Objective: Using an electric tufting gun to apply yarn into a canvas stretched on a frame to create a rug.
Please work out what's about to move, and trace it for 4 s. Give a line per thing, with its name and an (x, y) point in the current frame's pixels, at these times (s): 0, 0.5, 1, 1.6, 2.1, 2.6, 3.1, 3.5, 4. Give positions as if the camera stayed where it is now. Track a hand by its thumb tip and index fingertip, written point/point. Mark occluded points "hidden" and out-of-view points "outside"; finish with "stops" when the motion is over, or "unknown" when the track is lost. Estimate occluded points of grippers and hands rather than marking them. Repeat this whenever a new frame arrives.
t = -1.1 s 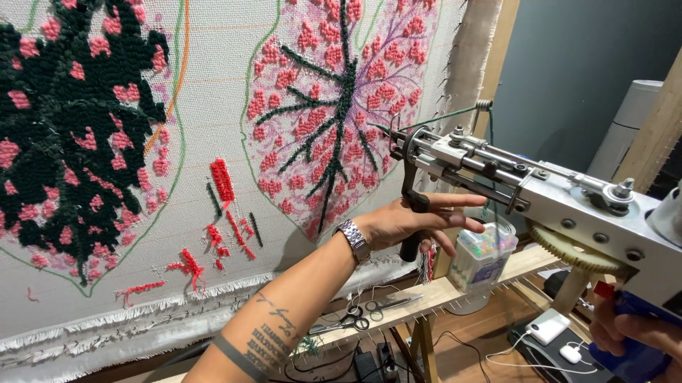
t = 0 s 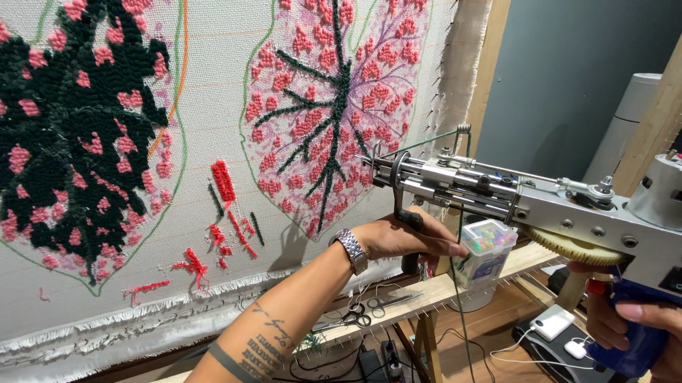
silver and blue electric tufting gun: (565, 216) (553, 220) (553, 212) (474, 159) (386, 120) (385, 165) (392, 172) (396, 179) (393, 193)
dark green yarn strand: (458, 236) (454, 241) (446, 246) (396, 258) (371, 242) (332, 248) (295, 247) (302, 253) (305, 266)
left hand: (449, 251)/(464, 249) (447, 253)/(471, 239) (443, 235)/(463, 231) (352, 200)/(377, 198) (275, 190)/(304, 181) (282, 218)/(305, 224) (289, 217)/(301, 234) (292, 219)/(308, 223) (299, 221)/(307, 231)

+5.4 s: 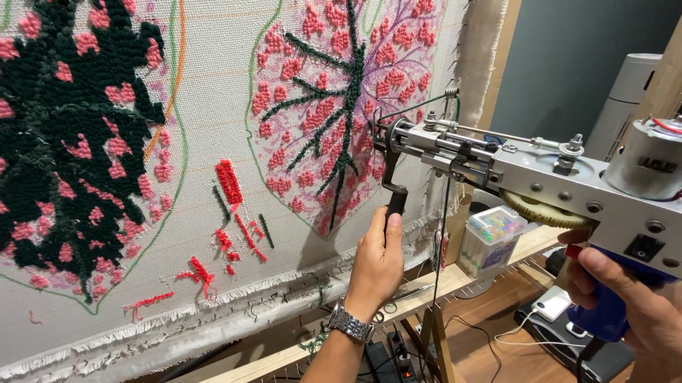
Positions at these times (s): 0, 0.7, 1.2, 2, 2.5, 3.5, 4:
silver and blue electric tufting gun: (541, 184) (504, 184) (482, 179) (495, 170) (487, 185) (487, 182) (487, 175)
dark green yarn strand: (443, 223) (421, 213) (412, 213) (410, 207) (415, 212) (410, 215) (406, 221)
left hand: (396, 216)/(401, 215) (385, 203)/(387, 195) (380, 189)/(390, 189) (379, 186)/(384, 181) (377, 189)/(381, 181) (374, 189)/(376, 182) (368, 182)/(371, 173)
right hand: (583, 254)/(565, 248) (530, 251)/(536, 233) (497, 244)/(518, 190) (506, 232)/(515, 213) (512, 255)/(526, 214) (513, 250)/(533, 201) (512, 247)/(530, 202)

